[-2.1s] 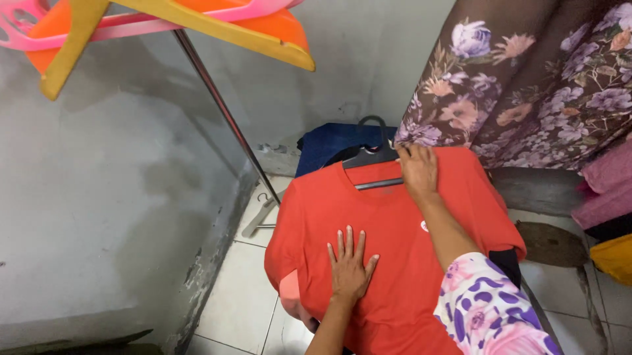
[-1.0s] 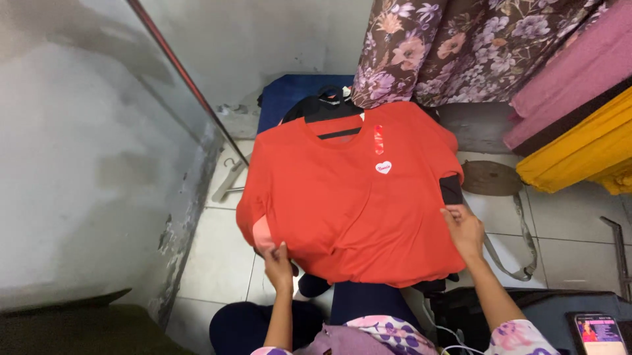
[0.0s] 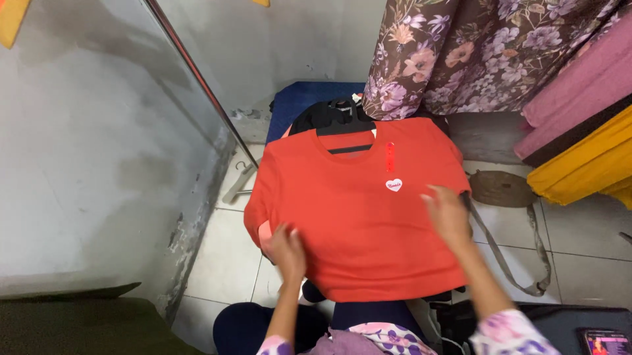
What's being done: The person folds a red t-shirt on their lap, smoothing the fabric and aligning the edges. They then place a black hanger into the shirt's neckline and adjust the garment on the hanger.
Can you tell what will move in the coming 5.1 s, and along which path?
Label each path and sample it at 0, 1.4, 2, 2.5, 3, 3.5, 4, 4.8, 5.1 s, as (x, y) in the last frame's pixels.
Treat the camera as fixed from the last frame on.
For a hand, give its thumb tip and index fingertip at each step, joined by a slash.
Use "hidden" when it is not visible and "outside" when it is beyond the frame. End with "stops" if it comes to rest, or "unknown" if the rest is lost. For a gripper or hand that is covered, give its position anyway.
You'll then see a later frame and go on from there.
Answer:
left hand: (296, 230)/(288, 222) (364, 214)/(355, 194) (299, 215)/(282, 200) (300, 216)/(280, 201) (318, 214)/(297, 198) (332, 212)/(312, 196) stops
right hand: (422, 199)/(428, 186) (375, 210)/(376, 190) (343, 230)/(339, 207) (340, 226)/(342, 197) (396, 196)/(403, 172) (387, 191)/(393, 178) (387, 192)/(393, 180) (378, 178)/(391, 155) (384, 158)/(392, 145)

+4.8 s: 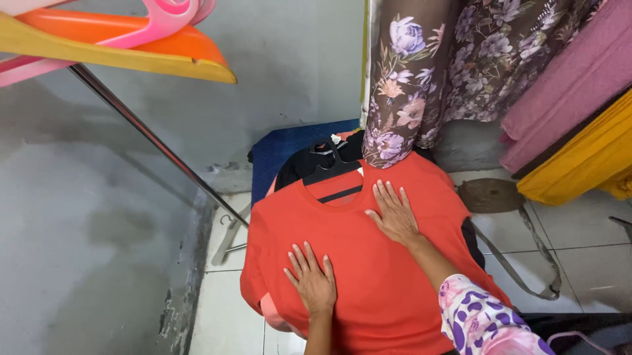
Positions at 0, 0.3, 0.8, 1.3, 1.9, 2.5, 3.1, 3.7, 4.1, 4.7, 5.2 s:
red t-shirt: (363, 258) (363, 260) (366, 260) (369, 268) (373, 265) (375, 267) (372, 267) (367, 258) (368, 262) (376, 276) (389, 302)
black plastic hanger: (332, 173) (332, 173) (332, 173) (332, 173) (332, 173) (332, 173) (332, 173) (332, 173) (332, 173) (343, 194) (356, 220)
left hand: (327, 259)/(304, 245) (328, 260)/(305, 246) (327, 261)/(304, 246) (302, 249)/(281, 237) (322, 220)/(304, 204) (290, 239)/(266, 231) (324, 266)/(302, 251) (295, 314)/(301, 319) (288, 321)/(292, 322) (283, 334)/(286, 321) (316, 289)/(299, 275)
right hand: (368, 212)/(377, 185) (370, 190)/(376, 174) (378, 209)/(386, 185) (410, 224)/(422, 202) (412, 225)/(423, 203) (411, 224)/(422, 202) (408, 225)/(414, 204) (398, 234)/(402, 212) (412, 238)/(418, 217) (476, 262)/(470, 265) (429, 239)/(428, 210)

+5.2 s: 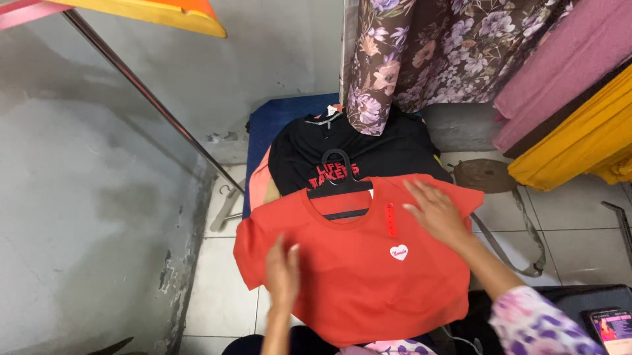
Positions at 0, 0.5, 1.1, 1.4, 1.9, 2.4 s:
red t-shirt: (363, 264) (361, 261) (354, 257) stops
left hand: (296, 249)/(281, 236) (345, 233)/(325, 214) (313, 219)/(290, 205) (297, 217)/(274, 206) (275, 219)/(254, 212) (247, 229)/(241, 230)
right hand: (407, 208)/(410, 182) (363, 191)/(362, 175) (383, 194)/(390, 170) (397, 189)/(408, 167) (379, 204)/(378, 182) (379, 203)/(378, 181)

